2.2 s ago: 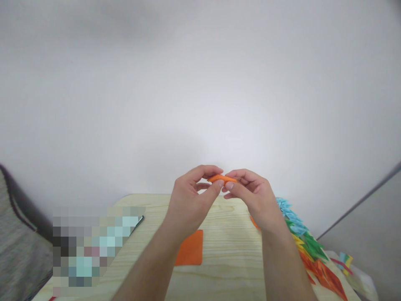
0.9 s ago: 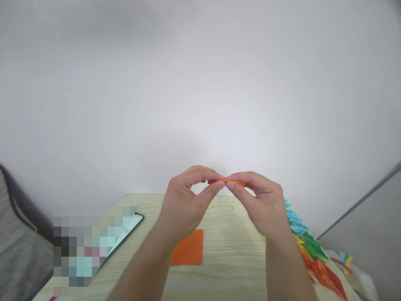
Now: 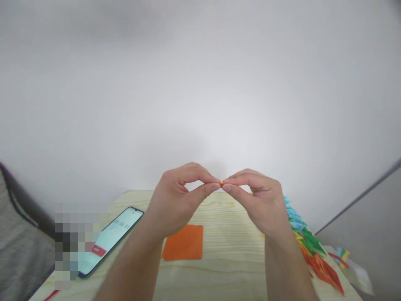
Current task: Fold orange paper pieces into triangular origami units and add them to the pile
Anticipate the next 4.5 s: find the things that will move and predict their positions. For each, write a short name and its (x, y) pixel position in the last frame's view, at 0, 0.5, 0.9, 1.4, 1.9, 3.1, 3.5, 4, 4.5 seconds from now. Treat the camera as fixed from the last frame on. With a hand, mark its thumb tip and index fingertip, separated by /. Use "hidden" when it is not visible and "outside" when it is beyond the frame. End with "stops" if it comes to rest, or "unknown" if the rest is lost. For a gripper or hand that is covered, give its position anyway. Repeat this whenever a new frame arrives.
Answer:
folded orange origami unit: (222, 184) (223, 179) (224, 177) (225, 180) (228, 178) (223, 181) (219, 181) stops
left hand: (220, 185)/(221, 187) (220, 180)/(217, 184) (218, 179)/(216, 185) (218, 181)/(216, 187) (218, 180)/(214, 188) (216, 181)/(221, 178) (209, 177)/(212, 180) (207, 179)/(209, 182) (209, 180)/(210, 184)
right hand: (225, 186)/(224, 186) (231, 181)/(229, 184) (233, 178)/(232, 181) (231, 179)/(230, 183) (230, 181)/(228, 187) (229, 173)/(221, 192) (221, 177)/(217, 178) (218, 184)/(216, 181) (220, 186)/(215, 186)

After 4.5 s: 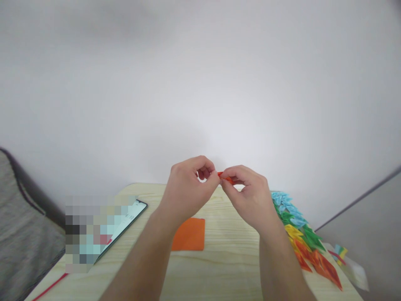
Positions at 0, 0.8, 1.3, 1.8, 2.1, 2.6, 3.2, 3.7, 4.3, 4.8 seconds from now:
folded orange origami unit: (226, 177) (248, 199) (299, 256) (281, 242) (281, 238) (280, 244) stops
orange paper sheet: (189, 235) (189, 235) (189, 235) (189, 235) (197, 235) (196, 233) (193, 231) (194, 233) (193, 232) (196, 240)
left hand: (214, 174)/(215, 178) (234, 184)/(231, 190) (199, 233)/(201, 219) (193, 239)/(192, 229) (193, 240)/(193, 232) (194, 238)/(196, 234) (193, 238)/(193, 239) (192, 237)/(191, 236) (192, 234)/(192, 235) (190, 237)/(192, 235)
right hand: (225, 180)/(220, 179) (251, 201)/(249, 203) (301, 251)/(298, 252) (288, 248)/(283, 248) (285, 244)/(282, 243) (246, 237)/(244, 236) (199, 232)/(200, 231) (208, 233)/(209, 231) (208, 235)/(207, 232) (217, 238)/(214, 226)

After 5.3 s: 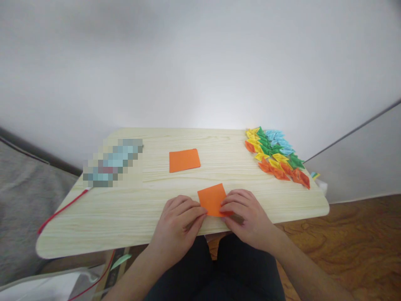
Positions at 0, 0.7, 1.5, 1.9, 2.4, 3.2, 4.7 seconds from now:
orange paper sheet: (213, 200) (208, 199) (205, 196) (205, 196) (205, 196) (205, 196) (211, 199)
left hand: (203, 215)/(209, 215) (197, 216)/(204, 209) (194, 217)/(201, 202) (195, 219)/(204, 205) (196, 222)/(207, 205) (197, 220)/(207, 207) (204, 214)/(208, 209)
right hand: (225, 217)/(220, 214) (212, 196)/(212, 198) (211, 194)/(211, 196) (211, 195)/(211, 195) (211, 195)/(211, 195) (211, 196)/(210, 196) (219, 205)/(216, 202)

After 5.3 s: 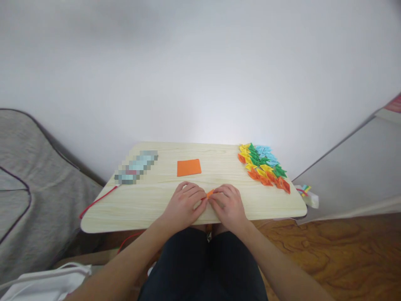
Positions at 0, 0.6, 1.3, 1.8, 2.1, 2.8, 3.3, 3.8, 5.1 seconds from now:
orange paper sheet: (210, 194) (213, 136) (210, 115) (203, 113) (204, 113) (209, 114) (215, 114) (215, 114) (215, 127)
left hand: (206, 200)/(207, 201) (210, 125)/(206, 133) (204, 121)/(201, 130) (198, 112)/(196, 116) (197, 113)/(195, 117) (200, 112)/(202, 117) (207, 112)/(207, 124) (209, 112)/(211, 120) (208, 124)/(210, 129)
right hand: (212, 199)/(209, 199) (219, 133)/(218, 138) (210, 111)/(208, 120) (211, 117)/(209, 123) (212, 118)/(209, 125) (213, 120)/(209, 114) (215, 116)/(213, 118) (216, 117)/(214, 118) (216, 121)/(216, 126)

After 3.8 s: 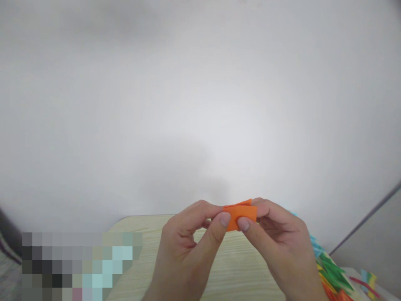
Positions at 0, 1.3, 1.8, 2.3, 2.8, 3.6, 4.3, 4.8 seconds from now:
orange paper sheet: (239, 215) (240, 233) (233, 229) (231, 229) (234, 222) (234, 217) (232, 218) (236, 205)
left hand: (230, 215)/(233, 227) (226, 226)/(230, 237) (226, 221)/(225, 225) (223, 219)/(225, 228) (226, 223)/(231, 228) (225, 223)/(227, 218) (219, 212)/(220, 217) (220, 207)/(217, 216)
right hand: (240, 219)/(239, 224) (240, 221)/(240, 230) (243, 218)/(244, 226) (242, 219)/(241, 225) (245, 213)/(244, 218) (246, 213)/(244, 216) (234, 225)/(232, 215) (240, 213)/(241, 220)

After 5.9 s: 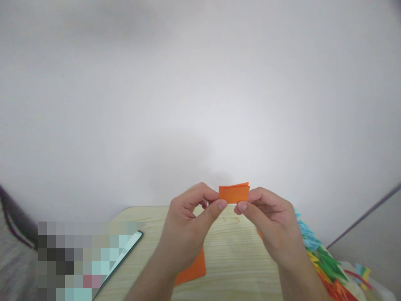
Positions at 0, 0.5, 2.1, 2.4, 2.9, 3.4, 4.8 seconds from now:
orange paper sheet: (234, 193) (234, 194) outside outside outside outside outside
left hand: (225, 201)/(222, 211) (226, 201)/(228, 204) outside/(227, 297) outside outside outside outside
right hand: (240, 203)/(239, 208) (244, 197)/(246, 189) unknown

